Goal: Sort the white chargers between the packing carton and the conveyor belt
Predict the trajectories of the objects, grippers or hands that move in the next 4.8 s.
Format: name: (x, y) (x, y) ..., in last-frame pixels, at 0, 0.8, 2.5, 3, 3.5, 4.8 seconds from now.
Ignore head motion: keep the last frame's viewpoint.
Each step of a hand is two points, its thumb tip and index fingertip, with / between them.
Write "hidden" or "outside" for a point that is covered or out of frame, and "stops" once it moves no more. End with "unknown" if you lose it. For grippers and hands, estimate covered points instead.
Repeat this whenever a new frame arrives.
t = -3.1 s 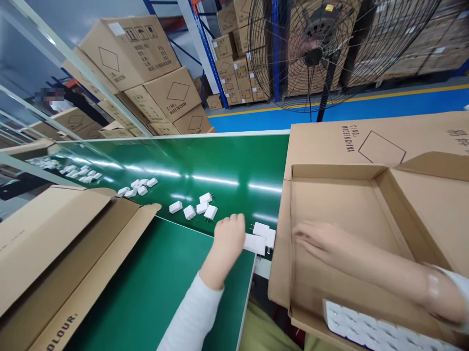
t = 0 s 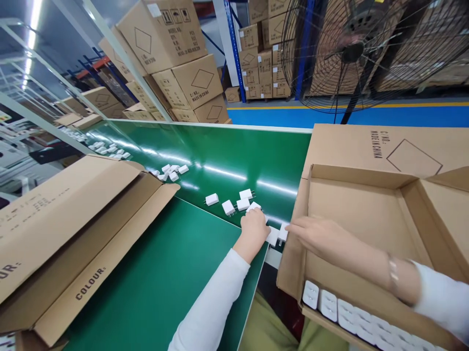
pair of white chargers: (270, 235) (286, 234) (460, 302) (454, 326) hidden hidden
pair of white chargers: (284, 232) (273, 206) outside outside (457, 329) hidden
pair of white chargers: (220, 203) (220, 203) (220, 203) (220, 203) (266, 213) (260, 207)
pair of white chargers: (248, 200) (248, 200) (248, 200) (248, 200) (248, 200) (278, 205)
left hand: (263, 227)/(262, 218) (277, 242)/(280, 236) (436, 319)/(415, 294) (427, 317)/(417, 315) (265, 225)/(273, 223) (262, 216)/(262, 205)
right hand: (303, 236)/(294, 240) (280, 204)/(273, 205) outside/(457, 310) unknown

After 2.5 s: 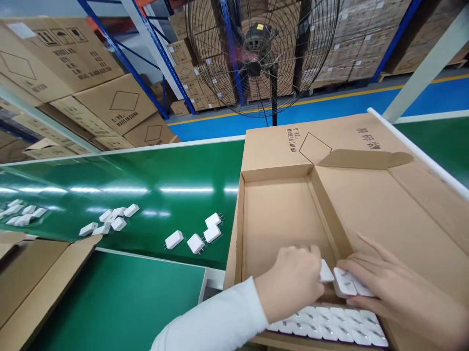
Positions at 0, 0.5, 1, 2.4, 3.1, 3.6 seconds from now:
pair of white chargers: (325, 271) (332, 290) hidden hidden hidden hidden
pair of white chargers: (352, 283) (342, 287) (332, 292) hidden hidden hidden
pair of white chargers: (185, 242) (185, 242) (201, 240) (212, 229) (244, 274) (277, 264)
pair of white chargers: (213, 227) (213, 227) (213, 227) (225, 226) (274, 267) (303, 262)
left hand: (323, 288)/(313, 271) (323, 286)/(321, 286) (197, 252)/(209, 245) (198, 241)/(197, 229) (230, 290)/(229, 266) (257, 283)/(264, 267)

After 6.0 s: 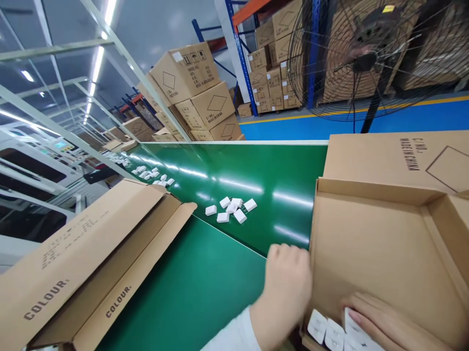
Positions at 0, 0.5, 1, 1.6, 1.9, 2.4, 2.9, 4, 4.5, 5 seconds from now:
pair of white chargers: (245, 210) (253, 210) (262, 204) (281, 212) (330, 269) (350, 317) (329, 304) stops
pair of white chargers: (217, 214) (217, 214) (217, 214) (217, 214) (217, 214) (217, 214) (217, 214) (237, 220) (240, 218) (234, 221)
three white chargers: (232, 205) (232, 205) (232, 205) (232, 205) (232, 205) (232, 205) (232, 205) (264, 212) (253, 214) (258, 221)
left hand: (293, 264)/(297, 263) (247, 218)/(251, 212) (259, 209)/(258, 204) (280, 223)/(282, 211) (338, 283)/(338, 263) (329, 288)/(330, 278) (292, 254)/(302, 253) (237, 229)/(238, 222) (248, 230)/(245, 223) (247, 230)/(244, 217)

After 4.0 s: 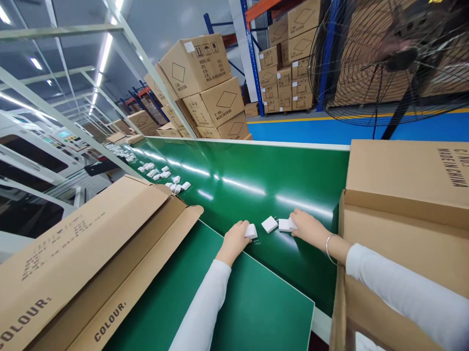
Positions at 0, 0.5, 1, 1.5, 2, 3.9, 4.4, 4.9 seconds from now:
pair of white chargers: (251, 231) (257, 232) (255, 237) outside outside outside outside outside
three white chargers: (284, 225) (272, 227) (282, 238) outside outside hidden hidden outside
left hand: (248, 241)/(249, 232) (262, 244)/(258, 235) (266, 247)/(262, 231) outside outside/(375, 335) outside outside (335, 277)/(340, 271)
right hand: (297, 231)/(292, 224) (286, 229)/(274, 225) (294, 240)/(279, 235) outside outside unknown

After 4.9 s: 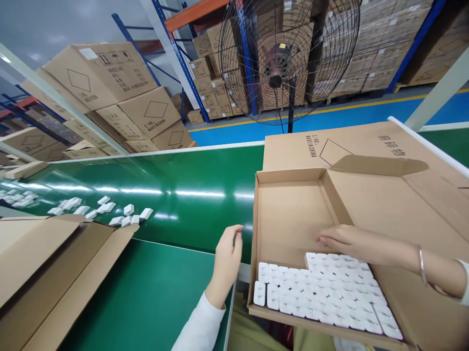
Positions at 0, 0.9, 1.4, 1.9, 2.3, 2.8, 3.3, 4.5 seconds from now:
left hand: (239, 233)/(245, 229) (239, 245)/(245, 245) (240, 245)/(245, 247) (233, 248)/(245, 240) (235, 248)/(246, 244) (259, 288)/(260, 285) (263, 283)/(257, 285) (260, 275)/(258, 293)
right hand: (318, 237)/(332, 253) (311, 233)/(304, 242) (295, 249)/(291, 257) (294, 251)/(294, 259) (293, 251)/(294, 259) (294, 251)/(296, 261) (295, 252)/(297, 261) (295, 247)/(299, 259)

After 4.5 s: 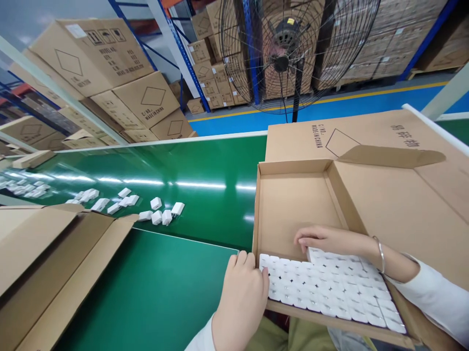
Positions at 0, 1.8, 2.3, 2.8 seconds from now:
pair of white chargers: (173, 212) (186, 212) (200, 202) (255, 244)
left hand: (262, 267)/(259, 285) (181, 217)/(176, 212) (206, 209)/(202, 204) (273, 258)/(269, 234)
right hand: (299, 240)/(302, 252) (308, 219)/(306, 233) unknown

